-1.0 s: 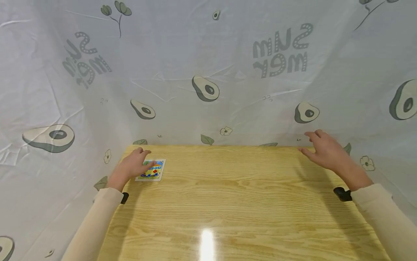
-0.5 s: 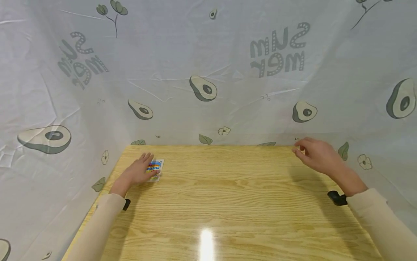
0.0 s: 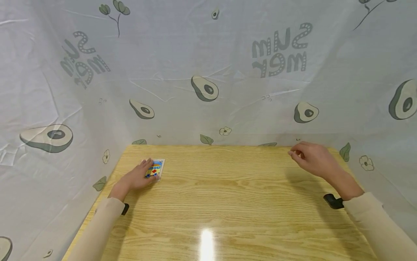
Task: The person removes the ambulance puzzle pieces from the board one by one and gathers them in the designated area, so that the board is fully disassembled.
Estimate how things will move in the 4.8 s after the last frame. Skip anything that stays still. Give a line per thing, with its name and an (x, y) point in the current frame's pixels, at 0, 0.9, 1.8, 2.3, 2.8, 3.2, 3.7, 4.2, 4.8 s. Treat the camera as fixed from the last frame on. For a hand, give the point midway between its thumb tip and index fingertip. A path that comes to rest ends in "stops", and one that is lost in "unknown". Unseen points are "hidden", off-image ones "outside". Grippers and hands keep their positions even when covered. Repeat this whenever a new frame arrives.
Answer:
white square ambulance puzzle board: (150, 170) (170, 171) (189, 176) (194, 177) (198, 179) stops
left hand: (160, 168) (180, 172) (200, 176) unknown
right hand: (294, 155) (265, 161) (236, 166) (229, 170) (224, 172) (216, 171) (210, 173) stops

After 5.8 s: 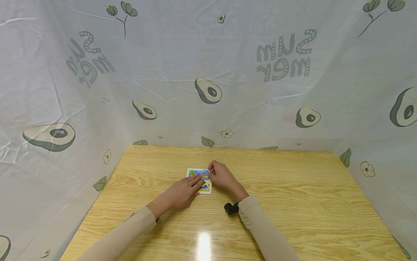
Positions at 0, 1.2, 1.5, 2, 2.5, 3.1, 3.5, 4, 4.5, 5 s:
blue and orange puzzle piece: (207, 173) (240, 166) (262, 166) (288, 172) (295, 174) stops
right hand: (212, 172) (245, 163) (268, 163) (293, 168) (302, 171) (303, 171) (303, 172) (303, 172) (295, 158) (270, 154)

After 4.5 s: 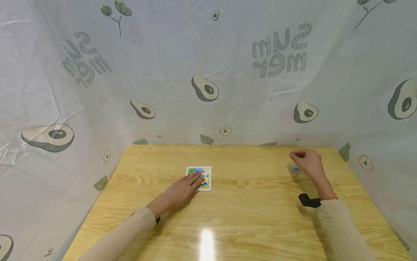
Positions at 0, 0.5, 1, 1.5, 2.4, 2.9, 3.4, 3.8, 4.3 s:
right hand: (293, 154) (269, 150) (239, 155) (221, 161) (207, 170) (203, 172) stops

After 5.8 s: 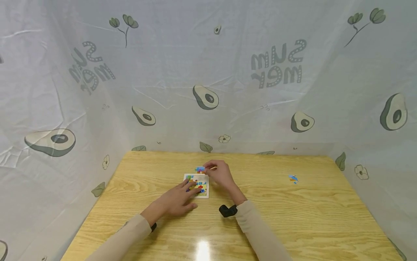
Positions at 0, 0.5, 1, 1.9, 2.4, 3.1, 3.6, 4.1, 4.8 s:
blue puzzle piece with red spot: (200, 170) (215, 166) (239, 166) (268, 174) (274, 175) stops
right hand: (207, 169) (223, 166) (247, 165) (276, 172) (282, 174) stops

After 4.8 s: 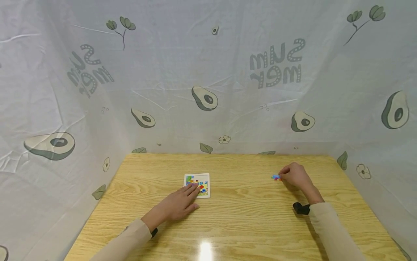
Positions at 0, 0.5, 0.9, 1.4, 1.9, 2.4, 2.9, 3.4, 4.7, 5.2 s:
right hand: (283, 176) (279, 162) (258, 157) (229, 160) (209, 170) (199, 179) (198, 183) (198, 182) (196, 180) (199, 171)

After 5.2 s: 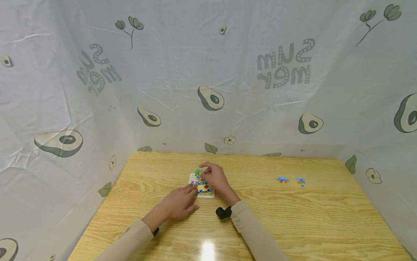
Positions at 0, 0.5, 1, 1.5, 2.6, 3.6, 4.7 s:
green puzzle piece: (198, 173) (208, 170) (227, 166) (242, 167) (263, 175) (261, 178) (260, 178)
right hand: (203, 171) (214, 167) (233, 164) (248, 166) (269, 172) (268, 177) (264, 171)

